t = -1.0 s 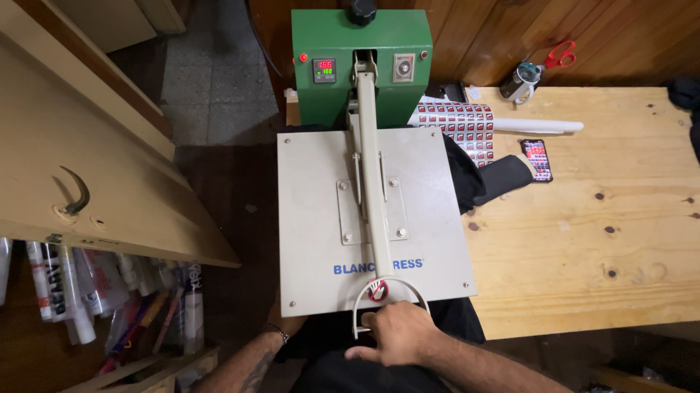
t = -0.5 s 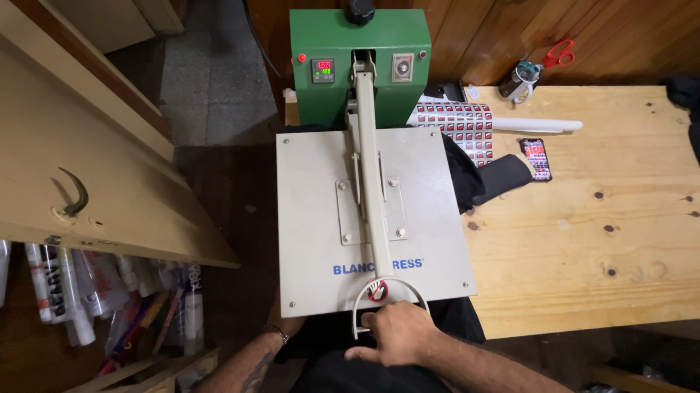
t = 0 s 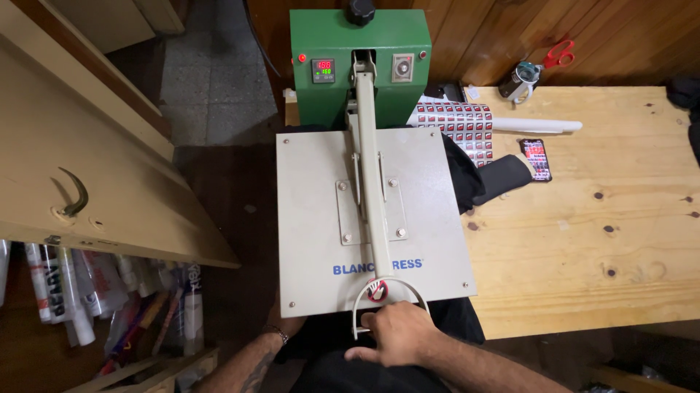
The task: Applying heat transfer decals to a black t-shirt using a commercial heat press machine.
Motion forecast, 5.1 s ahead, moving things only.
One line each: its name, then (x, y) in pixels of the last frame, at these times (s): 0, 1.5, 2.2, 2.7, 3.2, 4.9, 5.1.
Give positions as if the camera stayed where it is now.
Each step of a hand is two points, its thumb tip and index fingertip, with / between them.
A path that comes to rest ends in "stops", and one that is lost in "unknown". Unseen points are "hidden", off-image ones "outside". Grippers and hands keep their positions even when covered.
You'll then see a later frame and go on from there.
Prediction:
heat press lever with loop handle: (376, 213) (376, 214) (376, 213) (376, 213) (379, 210) (374, 199) (376, 197)
right hand: (350, 360)/(376, 337) (349, 358)/(373, 336) (350, 358)/(374, 336) (349, 358)/(375, 336) (352, 354)/(374, 331) (347, 336)/(376, 323) (349, 334)/(375, 321)

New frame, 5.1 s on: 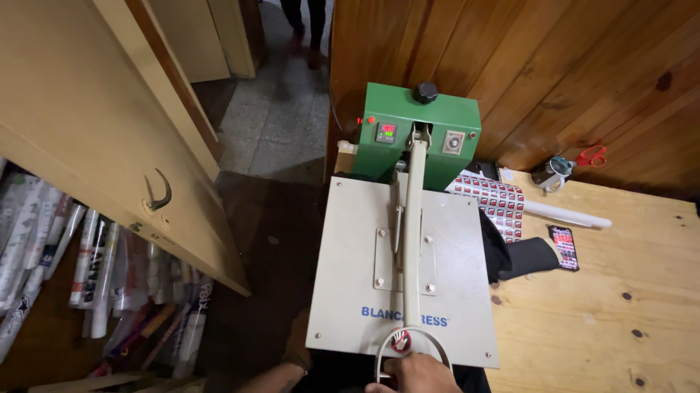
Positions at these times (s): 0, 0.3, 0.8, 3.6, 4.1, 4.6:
left hand: (301, 367)/(317, 360) (295, 326)/(309, 322) (304, 322)/(316, 316) unknown
right hand: (369, 391)/(394, 383) outside/(396, 384) outside/(403, 384) (384, 378)/(402, 376) outside/(408, 386) outside/(409, 365)

